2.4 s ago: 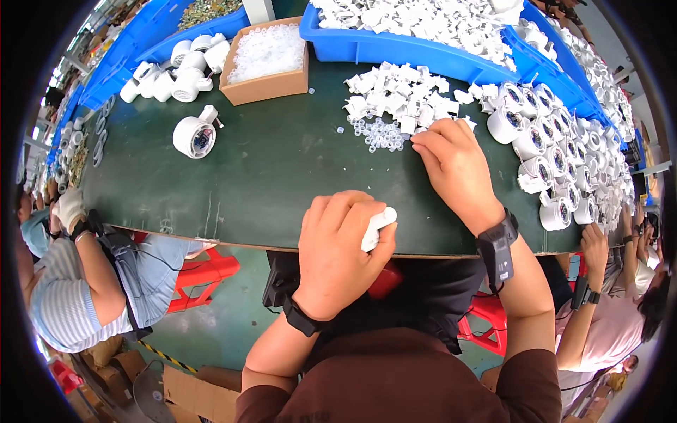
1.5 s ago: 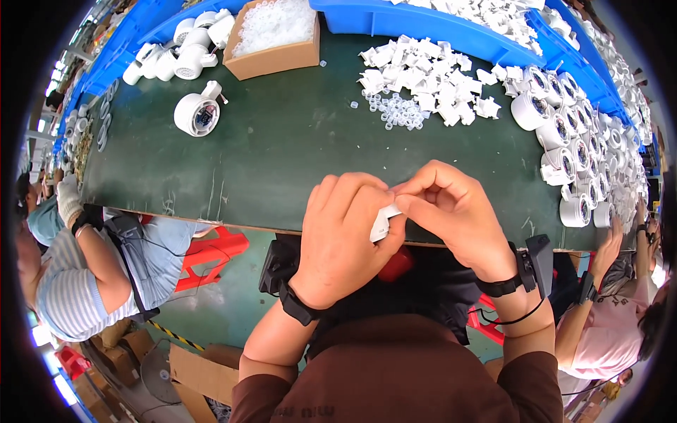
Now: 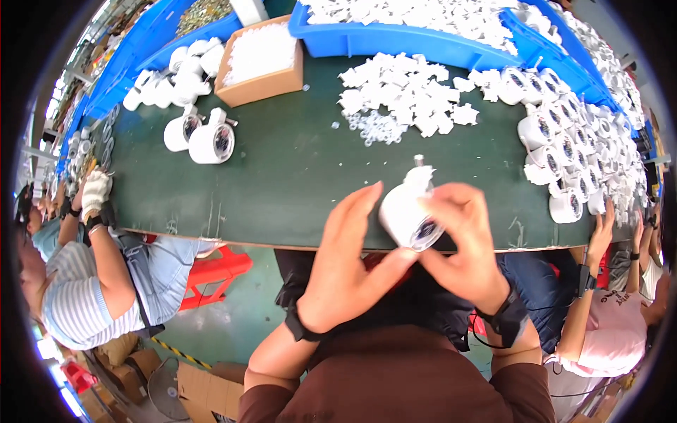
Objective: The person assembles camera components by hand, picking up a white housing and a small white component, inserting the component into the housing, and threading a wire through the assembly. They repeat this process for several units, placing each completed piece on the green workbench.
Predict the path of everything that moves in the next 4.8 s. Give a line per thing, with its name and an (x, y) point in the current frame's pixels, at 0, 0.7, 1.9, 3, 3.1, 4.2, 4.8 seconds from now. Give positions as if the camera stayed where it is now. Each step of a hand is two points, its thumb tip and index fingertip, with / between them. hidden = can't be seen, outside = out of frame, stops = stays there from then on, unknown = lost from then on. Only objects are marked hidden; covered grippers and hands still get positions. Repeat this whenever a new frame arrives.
white camera housing: (410, 215) (368, 235) (360, 239) (366, 246) (358, 242) (355, 235) (350, 231)
small white plastic cover: hidden hidden hidden (408, 208) (408, 210) (363, 215) (362, 212)
left hand: (396, 249)/(378, 191) (384, 237)/(377, 207) (367, 224)/(366, 216) (368, 227)/(377, 221) (360, 222)/(368, 211) (365, 231)/(366, 204) (363, 227)/(361, 203)
right hand: (418, 243)/(417, 205) (406, 216)/(403, 212) (438, 157)/(439, 141) (405, 230)/(391, 201) (406, 231)/(393, 200) (366, 242)/(373, 205) (405, 202)/(394, 181)

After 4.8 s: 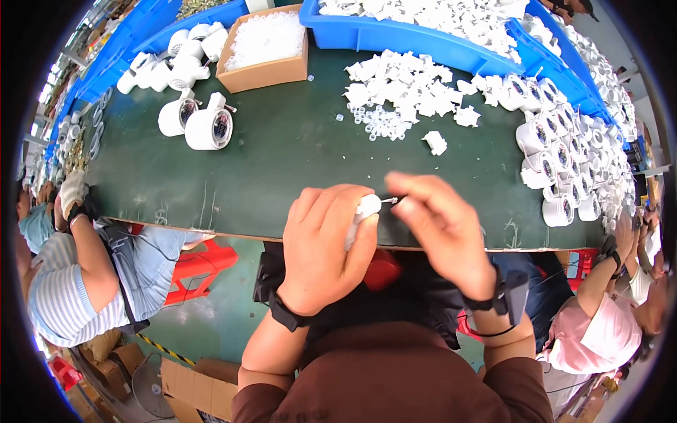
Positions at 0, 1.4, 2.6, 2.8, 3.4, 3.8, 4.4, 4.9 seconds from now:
white camera housing: (358, 224) (377, 231) (365, 232) (290, 181) (235, 132) stops
white camera housing: (512, 93) (512, 93) (512, 93) (512, 93) (502, 111) (480, 121) (479, 132) (479, 132)
small white plastic cover: (368, 205) (391, 214) (380, 215) (312, 165) (239, 105) stops
left hand: (367, 222)/(367, 197) (381, 227)/(387, 205) (372, 228)/(372, 214) (320, 194)/(286, 148) (309, 185)/(288, 153) (309, 186)/(293, 159) (308, 187)/(298, 164) (298, 186)/(294, 170)
right hand: (409, 198)/(399, 177) (411, 219)/(409, 206) (391, 213)/(376, 206) (432, 167)/(427, 157) (498, 143)/(503, 88) (471, 151)/(470, 94) (515, 94)/(514, 94) (500, 81)/(492, 76)

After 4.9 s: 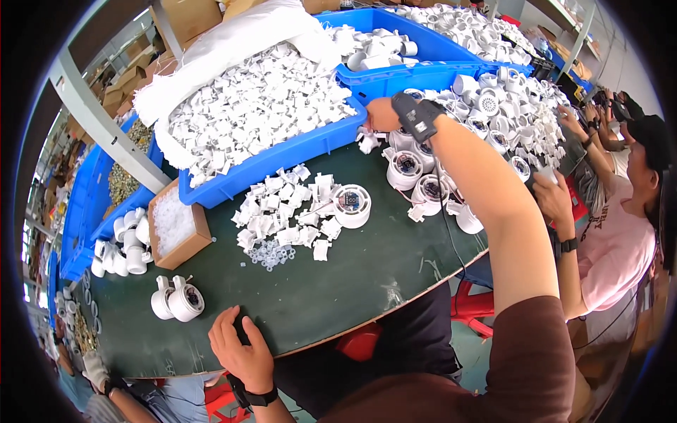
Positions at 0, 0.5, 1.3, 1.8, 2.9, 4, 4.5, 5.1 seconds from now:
white camera housing: (404, 169) (404, 169) (404, 169) (404, 169) (404, 169) (404, 169) (397, 171) (395, 183)
bunch of white plastic covers: (369, 139) (372, 150) (372, 150) (372, 150) (355, 162) (310, 192) (310, 192) hidden
right hand: (371, 124)/(364, 123) (380, 114)/(366, 119) (382, 120)/(373, 125) (403, 108)/(404, 108) (372, 142)/(373, 141) (360, 170)/(342, 153) (392, 184)/(364, 158) (356, 198)/(336, 173)

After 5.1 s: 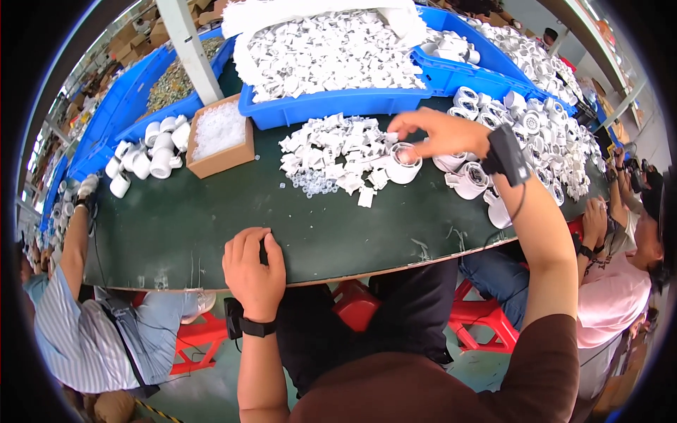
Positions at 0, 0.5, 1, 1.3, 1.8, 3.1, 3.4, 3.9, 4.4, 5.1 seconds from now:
white camera housing: (403, 163) (387, 193) (324, 259) (321, 260) (323, 259) (314, 276) (299, 260) (306, 260) (297, 267) (301, 262)
small white plastic cover: hidden hidden (366, 197) (366, 197) (366, 197) (343, 232) (315, 250) (309, 249) (302, 252) (312, 249)
left hand: (268, 238)/(267, 232) (313, 258)/(305, 240) (336, 259)/(321, 230) (332, 255)/(326, 238) (331, 252)/(330, 242) (317, 262)/(320, 251) (308, 258)/(305, 235) (318, 263)/(312, 237) (312, 265)/(308, 245) (321, 262)/(311, 247)
right hand: (408, 159)/(394, 133) (394, 216)/(388, 170) (352, 272)/(337, 231) (345, 251)/(338, 240) (345, 252)/(340, 244) (349, 250)/(338, 221) (328, 269)/(311, 235) (326, 272)/(319, 241) (337, 254)/(321, 238) (347, 191)/(347, 187)

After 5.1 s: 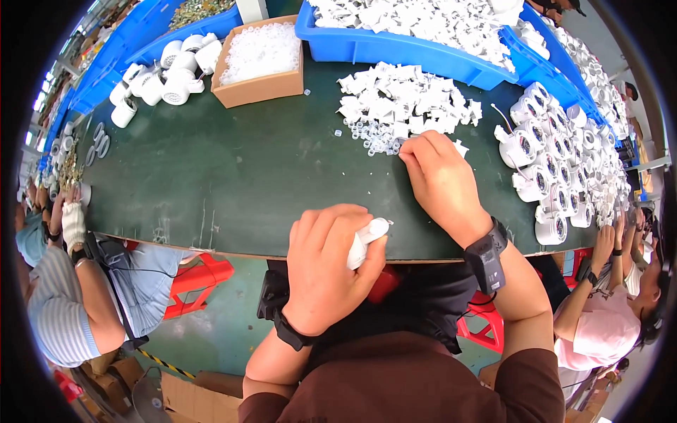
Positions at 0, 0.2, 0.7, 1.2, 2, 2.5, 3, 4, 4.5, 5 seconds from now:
white camera housing: (362, 245) (366, 247) (368, 247) (369, 249) (318, 222) (177, 163) (177, 163) (177, 163) hidden hidden
white camera housing: (517, 148) (517, 148) (517, 148) (517, 148) (517, 148) (511, 144) (501, 146) (350, 237) (359, 245) (358, 245)
small white plastic cover: (376, 228) (380, 230) (381, 232) (376, 237) (335, 215) hidden hidden (205, 126) hidden hidden
small clear plastic ring: hidden (404, 159) (407, 205) (378, 224) hidden hidden hidden hidden hidden hidden
left hand: (372, 239)/(367, 222) (376, 240)/(372, 225) (372, 244)/(371, 225) (373, 244)/(373, 226) (327, 231)/(321, 208) (336, 239)/(333, 201) (367, 249)/(370, 222) (355, 227)/(358, 212) (372, 229)/(369, 221) (370, 228)/(368, 222)
right hand: (408, 157)/(410, 152) (412, 165)/(416, 162) (413, 204)/(408, 197) (388, 234)/(381, 225) (401, 226)/(399, 218) (506, 151)/(522, 130) (494, 166)/(521, 137) (389, 227)/(385, 214) (426, 202)/(425, 191) (464, 155)/(461, 137)

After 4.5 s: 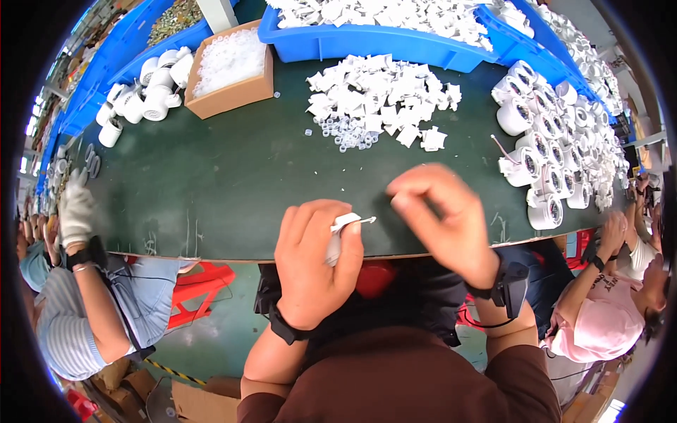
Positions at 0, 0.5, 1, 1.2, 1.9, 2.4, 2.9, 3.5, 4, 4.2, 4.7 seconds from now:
white camera housing: (336, 243) (336, 244) (367, 269) (359, 265) (348, 263) (331, 250) (329, 235) (337, 237) (319, 265) (318, 266) (318, 244)
small white plastic cover: (432, 139) (434, 140) (380, 215) (365, 214) (354, 209) (384, 190) (345, 220) (341, 221) (308, 222) (307, 221) (332, 223)
left hand: (349, 226)/(346, 218) (346, 225)/(344, 220) (375, 245)/(381, 234) (366, 244)/(371, 229) (358, 247)/(359, 231) (338, 231)/(340, 218) (329, 230)/(332, 199) (344, 239)/(339, 209) (304, 228)/(318, 214) (300, 228)/(315, 217) (330, 235)/(330, 213)
right hand: (406, 194)/(403, 182) (447, 141)/(443, 123) (389, 215)/(368, 199) (385, 221)/(363, 204) (372, 220)/(363, 196) (382, 215)/(372, 179) (353, 242)/(340, 202) (348, 246)/(347, 207) (339, 225)/(329, 215) (336, 228)/(329, 220) (351, 225)/(346, 220)

